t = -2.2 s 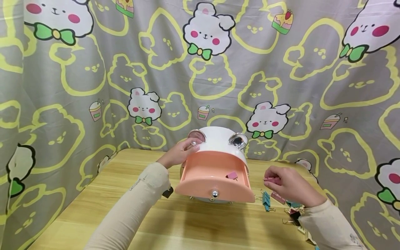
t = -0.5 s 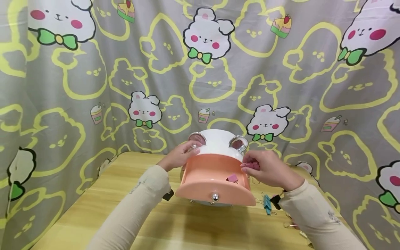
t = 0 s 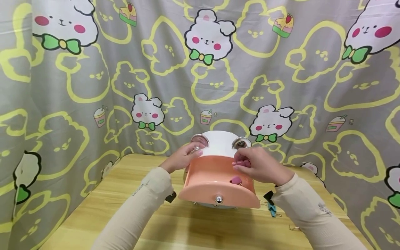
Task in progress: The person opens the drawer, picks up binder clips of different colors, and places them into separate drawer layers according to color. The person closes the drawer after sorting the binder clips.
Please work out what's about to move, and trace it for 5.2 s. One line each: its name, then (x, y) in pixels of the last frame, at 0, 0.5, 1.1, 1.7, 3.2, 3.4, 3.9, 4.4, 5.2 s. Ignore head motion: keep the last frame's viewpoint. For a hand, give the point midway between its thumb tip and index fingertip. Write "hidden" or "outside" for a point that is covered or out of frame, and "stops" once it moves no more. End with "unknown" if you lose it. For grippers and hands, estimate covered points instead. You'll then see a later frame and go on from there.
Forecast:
small pink binder clip: (242, 163) (217, 174) (205, 180) stops
large pink binder clip: (303, 226) (303, 226) (303, 226) (303, 226) (303, 226) (303, 226) (303, 226) (301, 221) (301, 218)
right hand: (235, 168) (231, 165) (251, 169) (265, 174) (286, 199) (287, 204) (293, 215) (297, 228) (299, 227)

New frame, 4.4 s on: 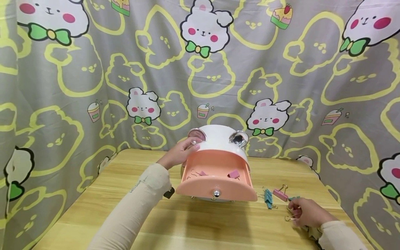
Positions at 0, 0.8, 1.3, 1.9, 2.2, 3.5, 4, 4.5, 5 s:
large pink binder clip: (297, 212) (297, 210) (298, 208) (297, 205) (293, 202) (286, 190) (284, 185) (282, 179) (277, 173)
right hand: (292, 219) (295, 218) (293, 213) (292, 209) (288, 207) (278, 192) (278, 187) (274, 182) (269, 176)

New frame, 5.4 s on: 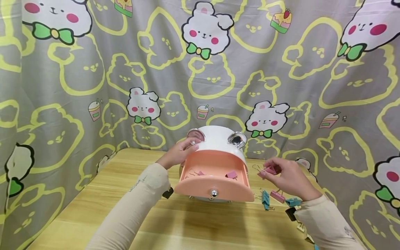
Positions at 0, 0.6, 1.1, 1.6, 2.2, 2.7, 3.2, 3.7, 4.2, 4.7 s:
large pink binder clip: (269, 170) (265, 166) (259, 163) (251, 161) (238, 163) (233, 161) (219, 169) stops
right hand: (263, 174) (258, 169) (253, 167) (243, 165) (231, 168) (227, 167) (231, 164) (242, 165) (257, 169) (264, 172)

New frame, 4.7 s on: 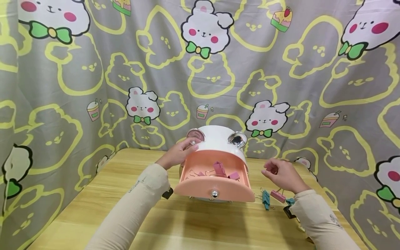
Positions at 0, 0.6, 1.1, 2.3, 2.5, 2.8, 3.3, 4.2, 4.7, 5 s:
large pink binder clip: (278, 197) (278, 197) (278, 197) (275, 196) (275, 194) (275, 192) (274, 189) (271, 183) (268, 177) (267, 175)
right hand: (265, 172) (268, 178) (272, 188) (277, 198) (275, 196) (274, 195) (274, 191) (270, 185) (268, 179) (266, 177)

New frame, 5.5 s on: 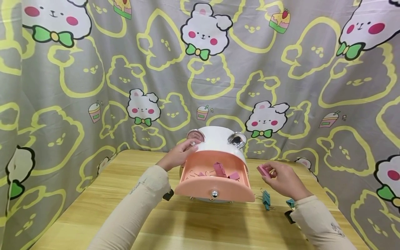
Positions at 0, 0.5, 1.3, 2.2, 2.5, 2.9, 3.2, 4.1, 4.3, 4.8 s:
large pink binder clip: (263, 172) (260, 169) (256, 167) (244, 168) (239, 170) (236, 175) (232, 177) stops
left hand: (200, 145) (200, 145) (200, 146) (200, 146) (200, 146) (200, 146) (200, 146) (184, 158) (184, 167) (187, 169)
right hand: (264, 173) (261, 172) (256, 171) (243, 174) (238, 177) (237, 181) (238, 179) (248, 163) (249, 166) (244, 170)

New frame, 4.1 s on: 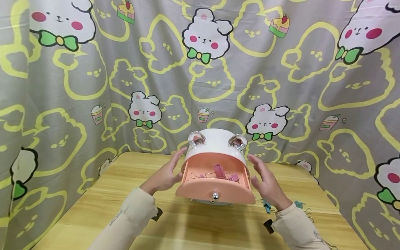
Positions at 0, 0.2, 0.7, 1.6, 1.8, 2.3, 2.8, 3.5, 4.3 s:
pink drawer with silver knob: (216, 182) (215, 182) (216, 180) (216, 165) stops
yellow drawer with silver knob: hidden hidden hidden (214, 183) (214, 183) (214, 183) (214, 182) (214, 185) (213, 196)
left hand: (185, 160) (186, 169) (188, 170) (189, 165) (189, 165) (194, 155) (200, 153) stops
right hand: (249, 165) (250, 168) (244, 172) (244, 166) (244, 167) (222, 186) (209, 190) (209, 191) (208, 216)

